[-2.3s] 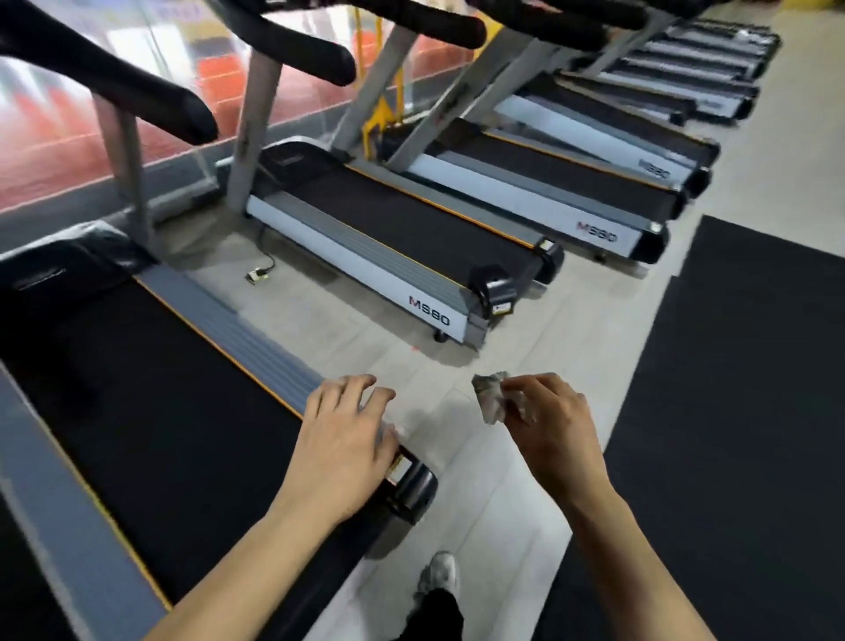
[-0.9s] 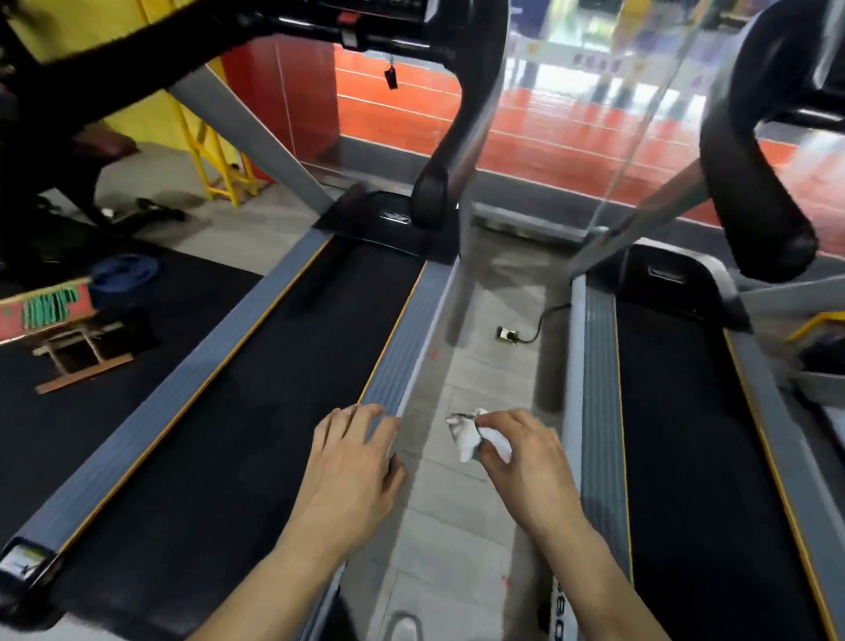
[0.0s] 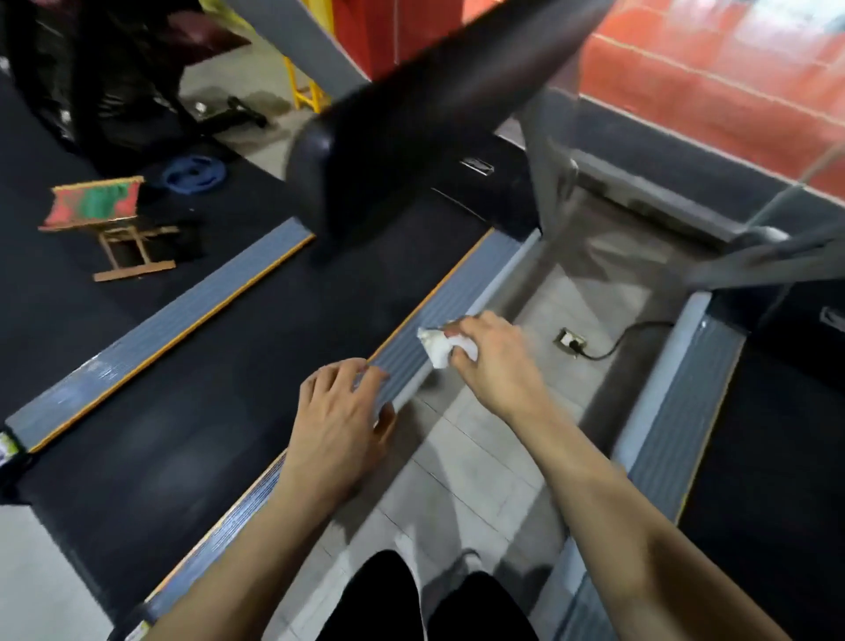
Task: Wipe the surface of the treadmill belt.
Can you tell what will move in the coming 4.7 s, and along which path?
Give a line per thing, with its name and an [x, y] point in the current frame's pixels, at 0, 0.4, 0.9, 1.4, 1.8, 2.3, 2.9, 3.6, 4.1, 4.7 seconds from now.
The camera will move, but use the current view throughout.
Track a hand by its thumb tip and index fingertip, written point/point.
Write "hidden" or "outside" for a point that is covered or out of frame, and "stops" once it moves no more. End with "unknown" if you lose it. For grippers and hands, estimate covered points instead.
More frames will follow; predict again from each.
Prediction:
crumpled white wipe: [444, 346] [507, 334] [526, 335] [506, 300] [489, 272] [490, 232] [491, 243] [497, 239] stops
left hand: [386, 408]/[383, 386] [456, 378]/[453, 366] [487, 355]/[489, 346] [471, 312]/[471, 305] [465, 292]/[463, 284] [465, 283]/[456, 271] stops
right hand: [458, 351]/[446, 335] [519, 343]/[514, 328] [535, 339]/[529, 330] [513, 304]/[507, 296] [493, 272]/[488, 266] [501, 230]/[490, 228] [499, 245]/[491, 240] [504, 240]/[498, 245] [508, 237]/[502, 238] [508, 238]/[500, 237]

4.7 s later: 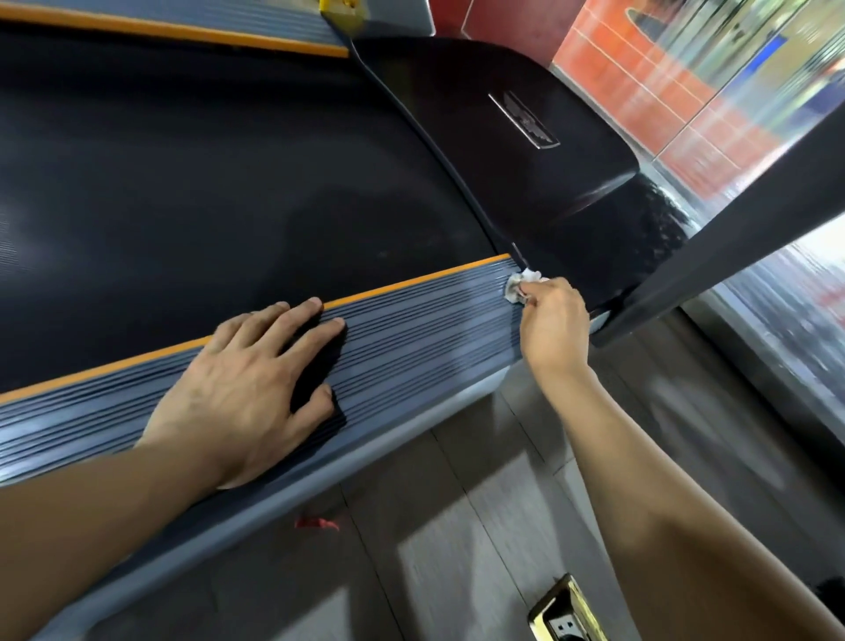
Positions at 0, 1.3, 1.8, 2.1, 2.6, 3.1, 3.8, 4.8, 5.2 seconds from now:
crumpled white wipe: [523, 286] [517, 304] [454, 326] [399, 322] [320, 310] [261, 345] [339, 332] [319, 340] [332, 313]
left hand: [331, 384]/[333, 319] [336, 384]/[325, 307] [327, 375]/[326, 306] [268, 404]/[265, 342] [94, 498]/[105, 402] [99, 496]/[109, 399] outside/[16, 501] outside outside
right hand: [544, 305]/[523, 291] [536, 327]/[516, 302] [473, 358]/[455, 325] [422, 352]/[400, 335] [350, 349]/[324, 316] [302, 379]/[278, 339] [346, 360]/[326, 346] [316, 355]/[296, 351] [329, 335]/[320, 308]

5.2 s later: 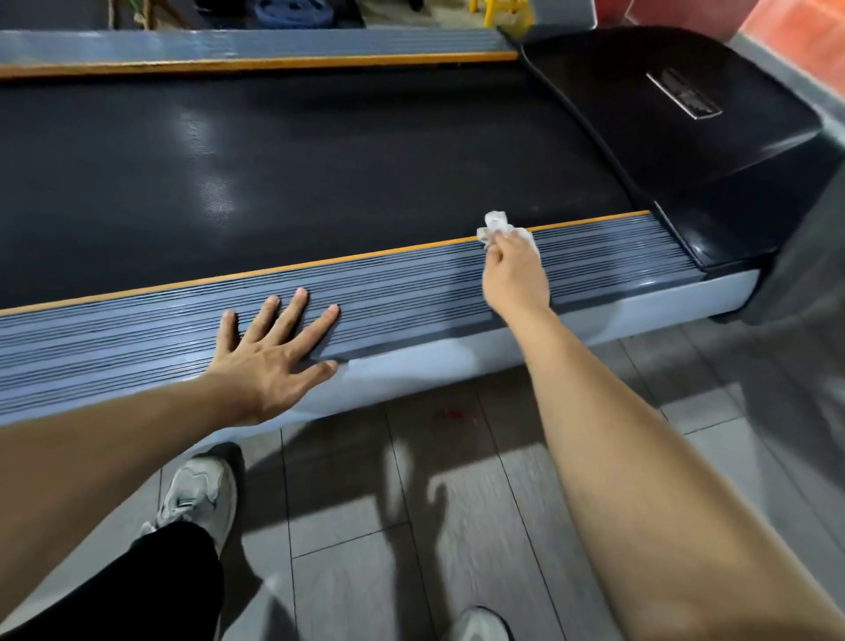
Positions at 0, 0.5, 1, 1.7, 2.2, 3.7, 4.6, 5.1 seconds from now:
crumpled white wipe: [502, 233] [506, 259] [492, 275] [500, 285] [417, 252] [199, 353] [306, 282] [119, 288]
left hand: [334, 358]/[336, 302] [335, 358]/[336, 303] [341, 368]/[336, 306] [255, 391]/[275, 324] [175, 423]/[176, 337] [106, 456]/[119, 365] [34, 478]/[15, 379] [37, 482]/[6, 382]
right hand: [499, 244]/[492, 231] [507, 276]/[487, 267] [499, 307]/[478, 278] [494, 319]/[497, 287] [416, 276]/[409, 257] [205, 389]/[196, 352] [315, 306]/[299, 302] [113, 312]/[123, 313]

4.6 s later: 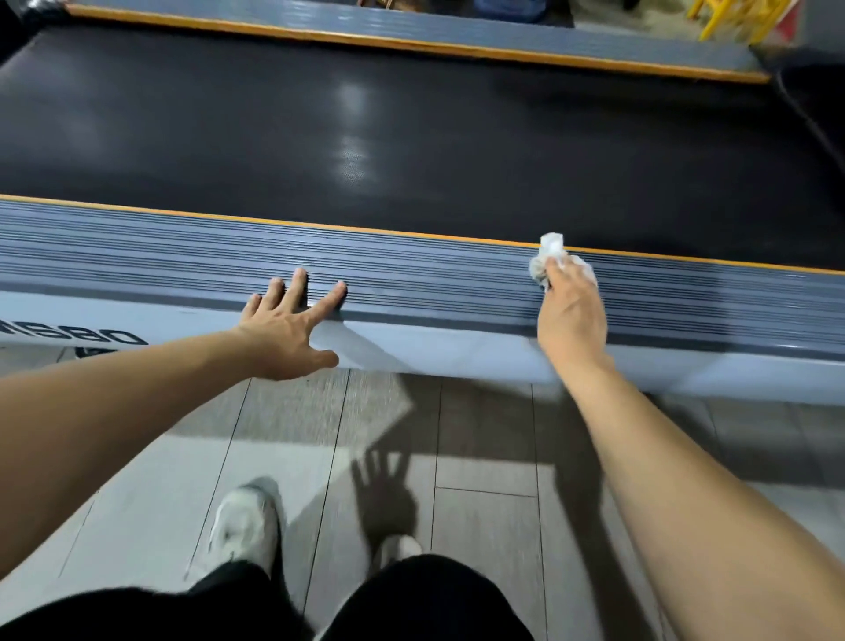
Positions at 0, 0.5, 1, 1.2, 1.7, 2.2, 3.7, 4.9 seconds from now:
crumpled white wipe: [556, 262] [425, 230] [400, 241] [373, 252] [335, 238] [318, 223] [271, 265] [297, 246]
left hand: [340, 352]/[344, 279] [340, 356]/[341, 279] [339, 348]/[339, 278] [304, 338]/[302, 270] [238, 347]/[236, 275] [222, 344]/[213, 273] [108, 332]/[118, 266] [61, 316]/[59, 255]
right hand: [557, 285]/[541, 277] [415, 248]/[418, 250] [409, 266]/[395, 244] [379, 274]/[370, 248] [345, 255]/[332, 241] [331, 253]/[321, 226] [272, 289]/[270, 251] [291, 274]/[300, 254]

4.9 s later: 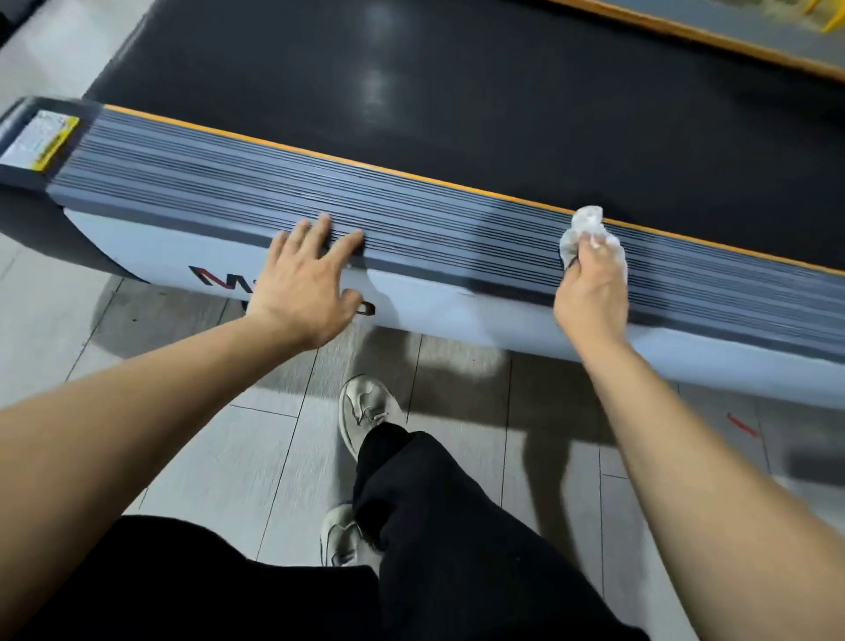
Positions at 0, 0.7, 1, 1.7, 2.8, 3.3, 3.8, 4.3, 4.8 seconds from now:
crumpled white wipe: [589, 238] [463, 183] [371, 211] [337, 228] [336, 203] [303, 203] [256, 220] [210, 215] [185, 217]
left hand: [357, 287]/[356, 220] [293, 294]/[265, 211] [299, 303]/[268, 210] [270, 292]/[270, 208] [230, 275]/[210, 190] [237, 279]/[205, 190] [235, 271]/[203, 186] [163, 263]/[114, 178] [146, 269]/[89, 184]
right hand: [585, 268]/[577, 244] [463, 208]/[447, 202] [372, 241]/[364, 209] [340, 278]/[331, 228] [352, 224]/[329, 205] [310, 222]/[293, 204] [286, 244]/[247, 216] [246, 226]/[208, 205] [220, 223]/[184, 212]

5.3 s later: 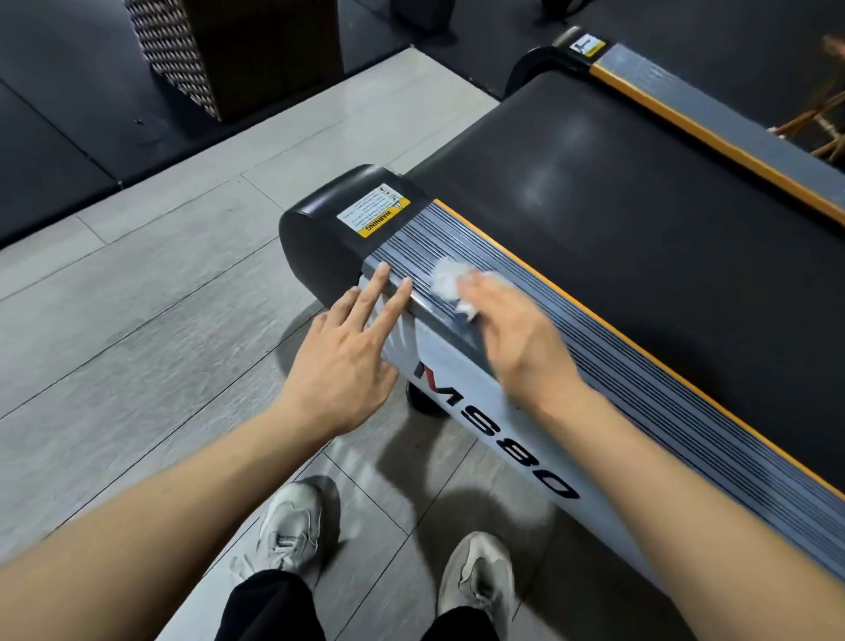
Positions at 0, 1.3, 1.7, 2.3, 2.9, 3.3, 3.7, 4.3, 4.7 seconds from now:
crumpled white wipe: [458, 284] [425, 316] [418, 296] [364, 199] [373, 183] [343, 168] [332, 172] [317, 196] [323, 180]
left hand: [393, 359]/[405, 279] [324, 292]/[345, 225] [326, 291]/[348, 222] [289, 243]/[335, 227] [277, 202]/[310, 211] [304, 239]/[313, 226] [314, 240]/[321, 225] [288, 198]/[310, 204] [276, 176]/[287, 166]
right hand: [491, 312]/[460, 285] [457, 342]/[426, 317] [444, 328]/[418, 286] [390, 224]/[363, 207] [405, 200]/[377, 180] [376, 179]/[341, 164] [357, 169]/[328, 168] [349, 198]/[310, 185] [344, 191]/[327, 169]

